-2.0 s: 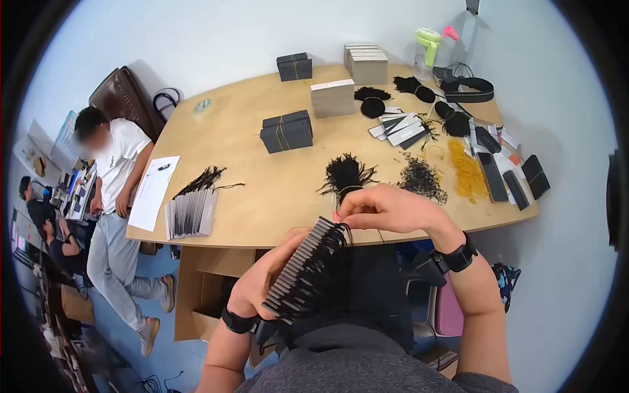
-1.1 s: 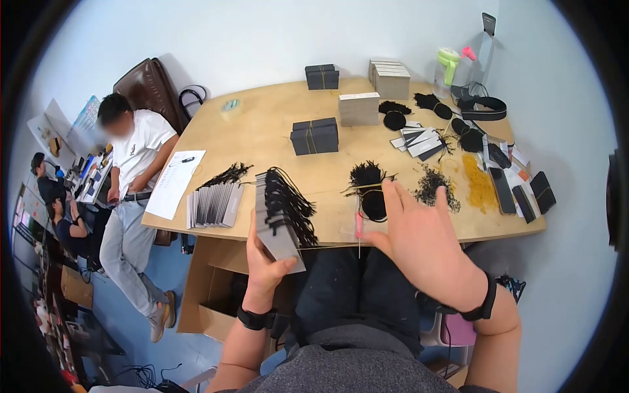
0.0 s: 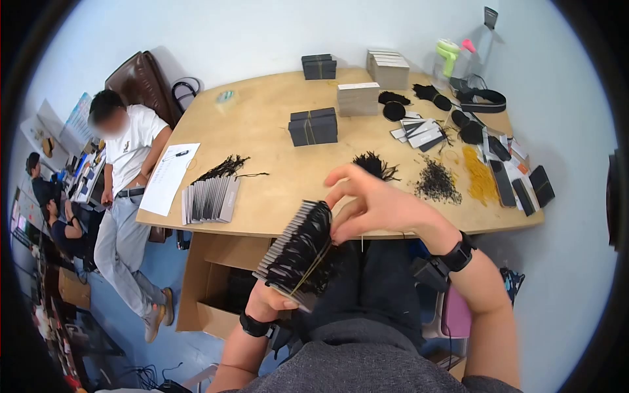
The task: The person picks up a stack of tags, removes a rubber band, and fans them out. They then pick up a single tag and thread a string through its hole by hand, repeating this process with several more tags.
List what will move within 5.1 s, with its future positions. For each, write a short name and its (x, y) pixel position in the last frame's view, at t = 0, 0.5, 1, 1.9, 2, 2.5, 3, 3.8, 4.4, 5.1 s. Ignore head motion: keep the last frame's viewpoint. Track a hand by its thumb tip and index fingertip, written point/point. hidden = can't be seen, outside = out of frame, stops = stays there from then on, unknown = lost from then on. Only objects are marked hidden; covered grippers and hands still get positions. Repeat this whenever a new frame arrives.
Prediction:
stack of grey tags with black strings: (300, 253) (278, 211) (286, 212) (266, 203) (263, 203) (242, 126) (261, 120) (249, 128) stops
yellow rubber band: (313, 267) (289, 220) (302, 213) (279, 209) (273, 207) (240, 121) (262, 116) (250, 118) stops
left hand: (295, 301)/(304, 234) (284, 255)/(280, 195) (288, 255)/(290, 188) (276, 251)/(275, 201) (271, 246)/(271, 199) (250, 138)/(219, 125) (268, 130)/(242, 117) (248, 134)/(218, 122) (200, 199)/(187, 206) (219, 200)/(196, 197)
right hand: (337, 235)/(329, 193) (302, 212)/(298, 196) (313, 167)/(306, 169) (293, 220)/(290, 198) (292, 219)/(289, 196) (333, 227)/(333, 205) (340, 226)/(336, 211) (330, 237)/(322, 225) (240, 195)/(248, 191) (233, 207)/(234, 201)

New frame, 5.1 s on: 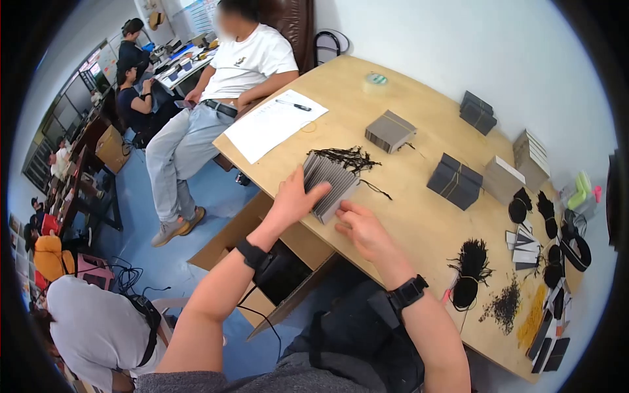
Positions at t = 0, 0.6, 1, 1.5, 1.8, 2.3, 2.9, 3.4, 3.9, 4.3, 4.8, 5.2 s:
stack of grey tags with black strings: (331, 184) (347, 167) (448, 187) (390, 222) (392, 224) (391, 216) (391, 226) (397, 222) stops
left hand: (325, 193)/(299, 169) (338, 194)/(318, 151) (422, 216)/(418, 142) (372, 255)/(377, 194) (377, 252)/(377, 199) (377, 253)/(372, 204) (376, 258)/(377, 209) (376, 256)/(373, 207) stops
right hand: (340, 214)/(340, 203) (381, 230)/(377, 218) (505, 234)/(507, 214) (371, 238)/(386, 197) (393, 209)/(398, 188) (370, 254)/(384, 208) (379, 251)/(394, 209) (402, 234)/(417, 208) (395, 282)/(414, 244) (393, 273)/(411, 250) (393, 272)/(412, 248) (391, 254)/(416, 222)

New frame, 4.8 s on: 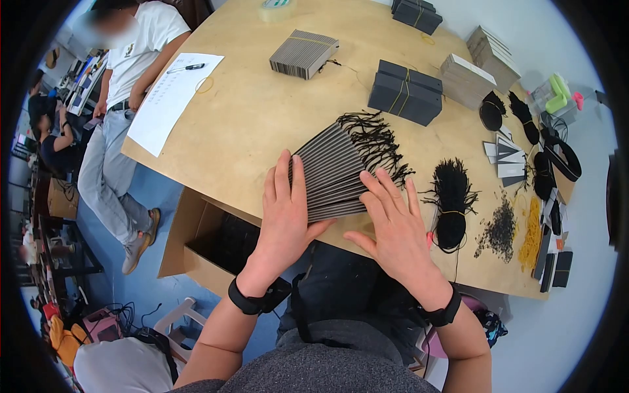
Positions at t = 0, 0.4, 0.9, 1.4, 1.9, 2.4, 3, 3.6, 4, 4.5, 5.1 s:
stack of grey tags with black strings: (335, 171) (332, 171) (331, 170) (330, 169) (330, 171) (323, 170) (320, 171) (323, 168) (321, 171) (323, 169) (337, 168)
left hand: (325, 217)/(297, 159) (323, 219)/(296, 158) (326, 219)/(296, 158) (324, 219)/(297, 157) (325, 218)/(297, 156) (329, 214)/(293, 148) (331, 210)/(292, 142) (335, 205)/(297, 143) (336, 203)/(298, 145) (340, 194)/(285, 151) (328, 201)/(302, 138)
right hand: (350, 235)/(366, 198) (338, 216)/(362, 164) (337, 214)/(357, 161) (333, 199)/(353, 161) (331, 186)/(350, 141) (319, 192)/(325, 131) (313, 195)/(324, 131) (320, 175)/(324, 131) (319, 169)/(320, 130) (320, 174)/(327, 130) (359, 156)/(380, 98)

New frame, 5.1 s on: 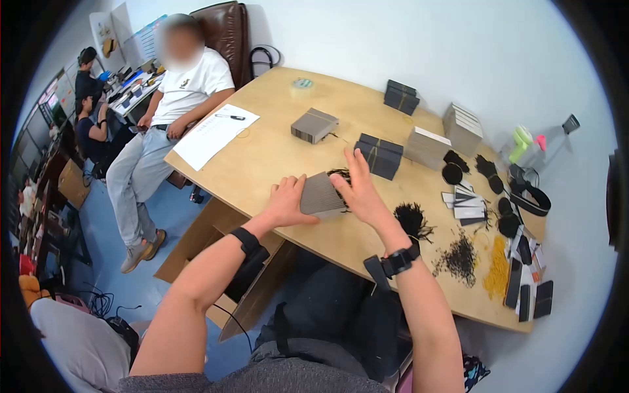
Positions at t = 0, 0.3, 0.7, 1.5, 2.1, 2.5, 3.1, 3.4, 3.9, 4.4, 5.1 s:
stack of grey tags with black strings: (321, 194) (312, 192) (299, 230) (351, 270) (411, 268) (377, 287) (354, 264) (337, 248) (321, 290) (267, 174) (322, 117)
yellow rubber band: hidden hidden hidden (488, 247) (510, 209) (422, 256) (372, 279) (372, 308) (325, 288) (270, 180) (325, 111)
left hand: (314, 221)/(303, 177) (295, 222)/(300, 159) (279, 285)/(288, 186) (359, 290)/(358, 231) (412, 283)/(424, 239) (344, 329)/(393, 256) (336, 302)/(356, 237) (316, 281)/(345, 228) (281, 311)/(337, 264) (262, 198)/(270, 159) (327, 129)/(302, 110)
right hand: (332, 179)/(350, 151) (331, 251)/(378, 183) (329, 245)/(333, 216) (480, 263)/(482, 256) (493, 223)/(486, 228) (447, 256)/(443, 260) (404, 307)/(415, 306) (423, 315)/(458, 261) (362, 302)/(351, 247) (405, 288)/(405, 281) (415, 316)/(419, 307)

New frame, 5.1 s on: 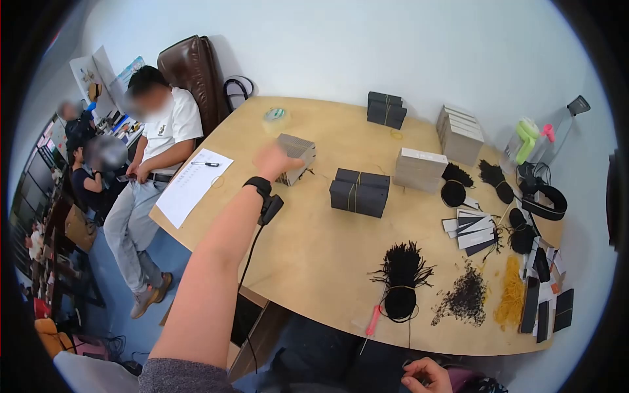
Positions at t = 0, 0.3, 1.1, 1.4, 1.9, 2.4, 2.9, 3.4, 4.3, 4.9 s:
stack of black tags: (362, 179) (362, 179) (362, 179) (357, 180) (338, 230) (322, 290) (317, 336) (237, 349) (154, 333) (289, 320)
yellow rubber band: hidden (360, 178) (360, 178) (359, 182) (343, 231) (314, 291) (311, 356) (236, 348) (459, 389) (510, 323)
left hand: (302, 167)/(273, 148) (240, 134)/(209, 121) (243, 237)/(222, 217) (246, 240)/(228, 220) (256, 241)/(246, 224) (289, 296)/(318, 294) (284, 336)/(309, 332) (199, 361)/(229, 333) (142, 358)/(163, 317) (252, 334)/(285, 302)
right hand: (405, 378)/(409, 369) (415, 366)/(418, 359) (400, 160)/(398, 133) (363, 205)/(364, 183) (357, 240)/(351, 223) (351, 314)/(356, 304) (324, 375)/(335, 379) (250, 371)/(250, 368) outside (506, 325)/(508, 327)

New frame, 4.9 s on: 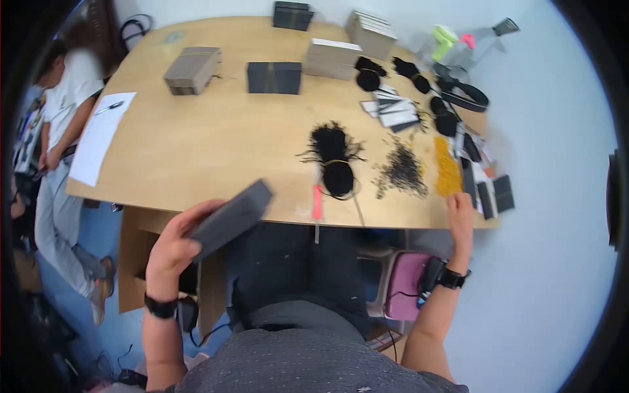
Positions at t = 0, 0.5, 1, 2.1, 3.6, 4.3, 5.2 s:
stack of black tags: (231, 220) (275, 186) stops
stack of white tags: (332, 59) (332, 59) (332, 59) (330, 58) (251, 101) (254, 119) (262, 134)
yellow rubber band: (455, 195) (449, 180) (449, 175) hidden hidden hidden hidden
yellow rubber band: hidden hidden hidden hidden (265, 105) (436, 137) hidden
left hand: (196, 247)/(220, 202) (253, 185)/(262, 180) (250, 181)/(259, 172) (213, 205)/(207, 161) (225, 126)/(251, 110) (226, 120)/(239, 118) (248, 127)/(251, 129)
right hand: (452, 196)/(454, 199) (447, 182)/(452, 183) (447, 178)/(454, 180) (345, 61)/(342, 36) (274, 121)/(285, 114) (436, 131)/(436, 128) (290, 110)/(289, 135)

